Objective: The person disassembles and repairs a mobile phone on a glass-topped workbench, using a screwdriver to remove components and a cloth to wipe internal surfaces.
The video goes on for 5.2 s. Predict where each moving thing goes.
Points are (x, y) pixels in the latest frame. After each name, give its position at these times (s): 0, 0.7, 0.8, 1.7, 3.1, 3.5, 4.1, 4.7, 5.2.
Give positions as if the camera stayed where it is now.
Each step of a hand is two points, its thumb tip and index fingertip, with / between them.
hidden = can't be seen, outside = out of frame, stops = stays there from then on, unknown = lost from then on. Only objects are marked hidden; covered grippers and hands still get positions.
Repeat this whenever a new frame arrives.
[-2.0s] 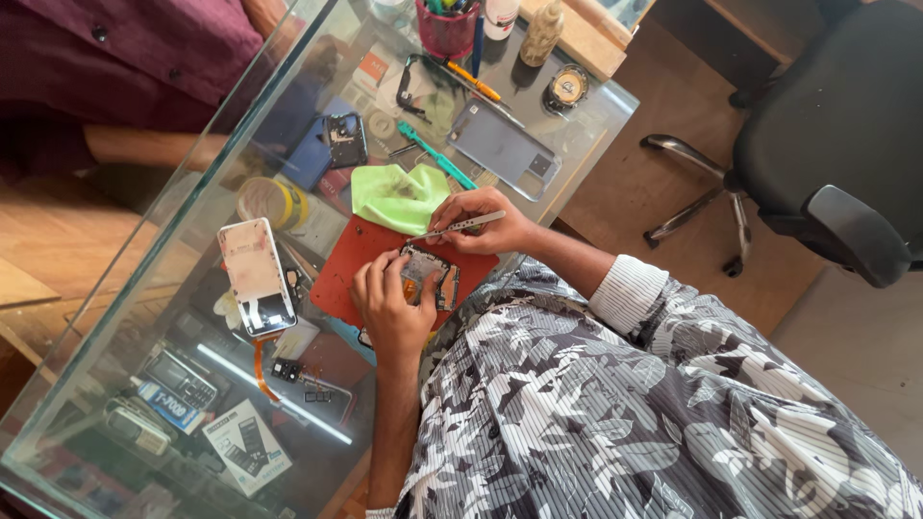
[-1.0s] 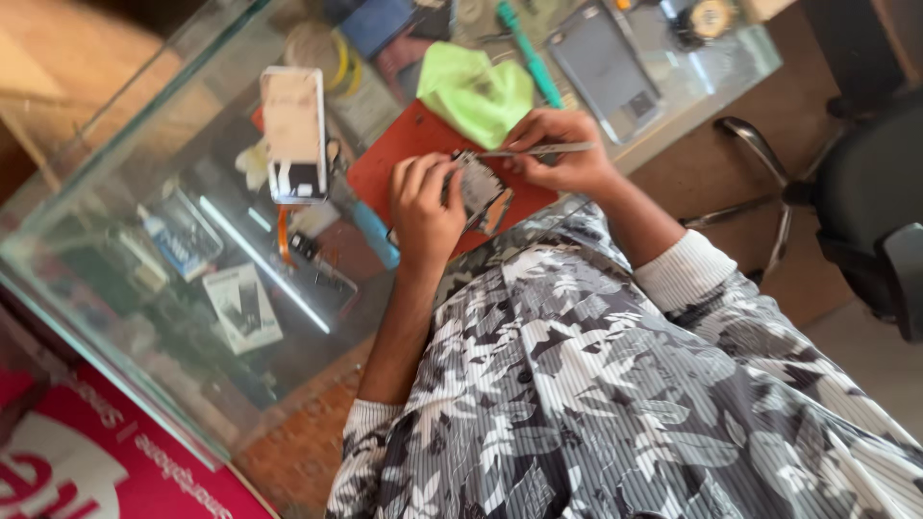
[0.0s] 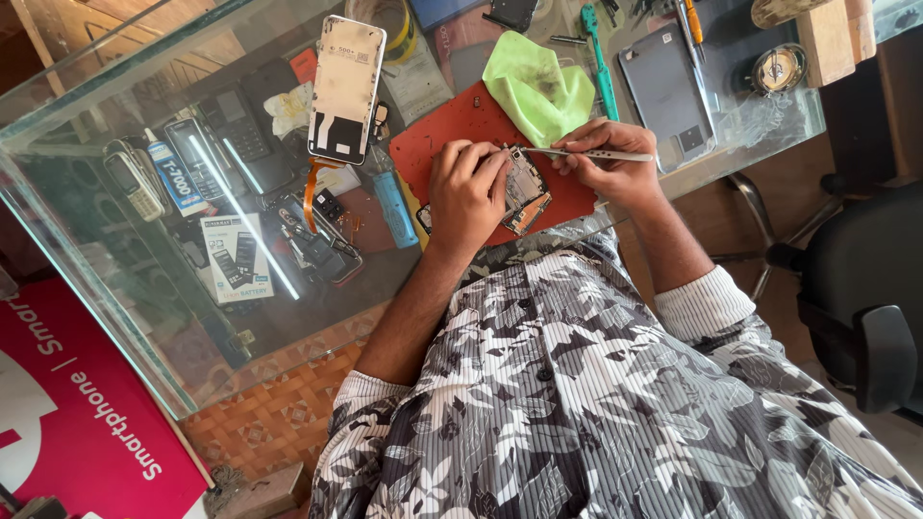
left hand: (508, 164)/(504, 152) (506, 153)/(508, 140) (508, 154)/(509, 140) (537, 213)/(506, 164) (537, 203)/(509, 163) stops

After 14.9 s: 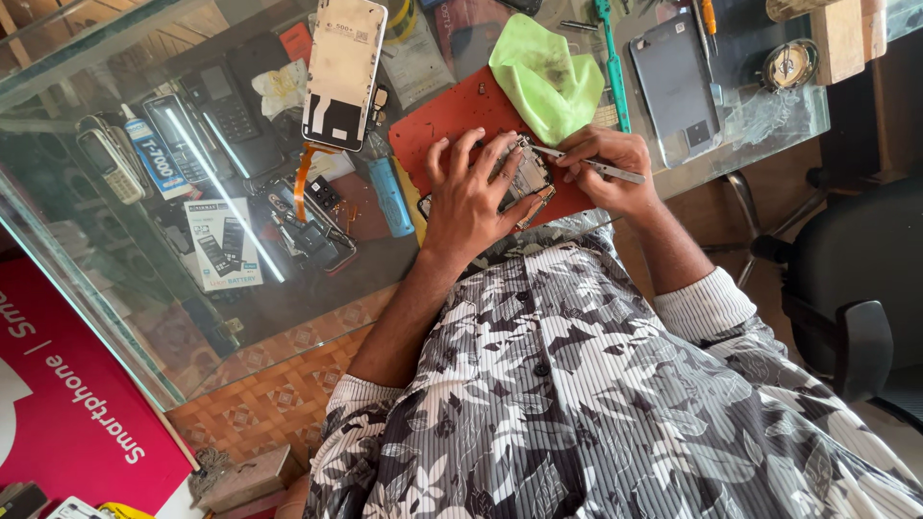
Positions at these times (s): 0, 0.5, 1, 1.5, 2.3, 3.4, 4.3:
metal tweezers: (588, 164) (587, 166) (588, 169) (660, 147) (602, 160) hidden (651, 155)
opened phone chassis: (490, 183) (489, 186) (491, 186) (488, 182) (486, 181) (492, 191) (517, 169)
left hand: (539, 198)/(513, 156) (540, 197)/(512, 155) (540, 198)/(512, 154) (535, 196)/(513, 153) (534, 188)/(509, 153) (542, 192)/(512, 159) (572, 179)/(546, 135)
right hand: (584, 165)/(567, 163) (583, 166)/(563, 163) (580, 171)/(562, 164) (606, 139)/(584, 119) (568, 157)/(558, 150) (630, 123)/(616, 120) (595, 147)/(585, 138)

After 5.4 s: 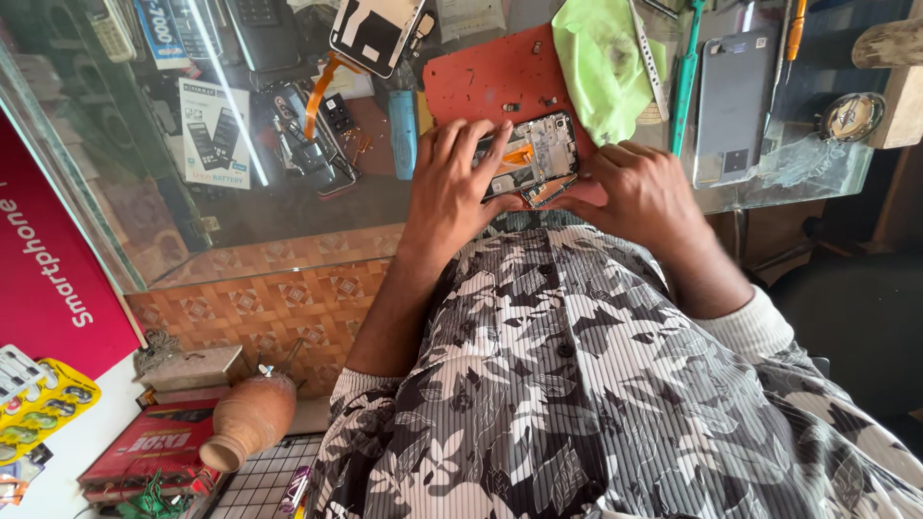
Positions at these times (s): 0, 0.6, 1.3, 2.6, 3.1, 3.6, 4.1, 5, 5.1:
opened phone chassis: (511, 159) (487, 157) (567, 195) (570, 198) (571, 201) stops
phone motherboard with copper shield: (551, 189) (550, 189) (655, 99) (612, 159) (626, 168) (630, 170) (629, 173) (654, 180) (655, 189)
left hand: (519, 205)/(505, 122) (506, 192)/(474, 130) (564, 193)/(540, 101) (558, 189)/(543, 120) (564, 178)/(546, 132) (564, 167)/(564, 137) (565, 159)/(557, 123) (567, 164)/(560, 131) (568, 164)/(563, 134)
right hand: (560, 205)/(591, 175) (550, 196)/(573, 160) (664, 95)/(680, 80) (620, 146)/(635, 120) (619, 155)/(635, 125) (628, 156)/(637, 134) (627, 149)/(634, 130) (624, 159)/(640, 130) (624, 159)/(642, 133)

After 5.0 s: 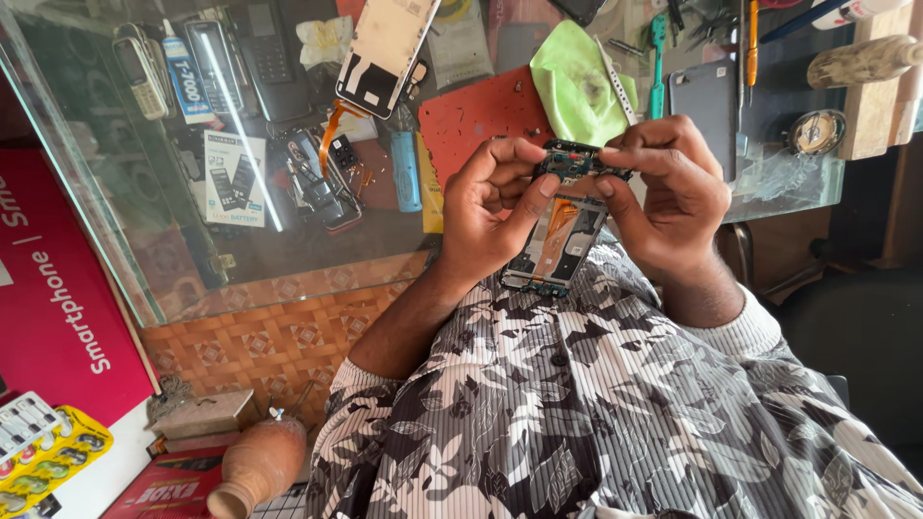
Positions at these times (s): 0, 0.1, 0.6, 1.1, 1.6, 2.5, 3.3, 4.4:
opened phone chassis: (560, 219) (558, 221) (558, 230) (562, 230) (575, 231) (571, 223) (570, 208) (580, 212)
phone motherboard with copper shield: (581, 164) (582, 168) (585, 178) (596, 181) (600, 191) (588, 185) (574, 167) (598, 188)
left hand: (548, 186)/(540, 158) (549, 186)/(543, 161) (553, 179)/(549, 161) (550, 185)/(561, 157) (563, 204)/(569, 172) (561, 199)/(565, 168) (559, 189)/(553, 150) (585, 206)/(582, 165)
right hand: (596, 179)/(607, 153) (596, 179)/(608, 156) (601, 184)/(608, 170) (614, 178)/(613, 165) (610, 187)/(617, 182) (614, 195)/(624, 192) (617, 196)/(622, 155) (596, 194)/(607, 166)

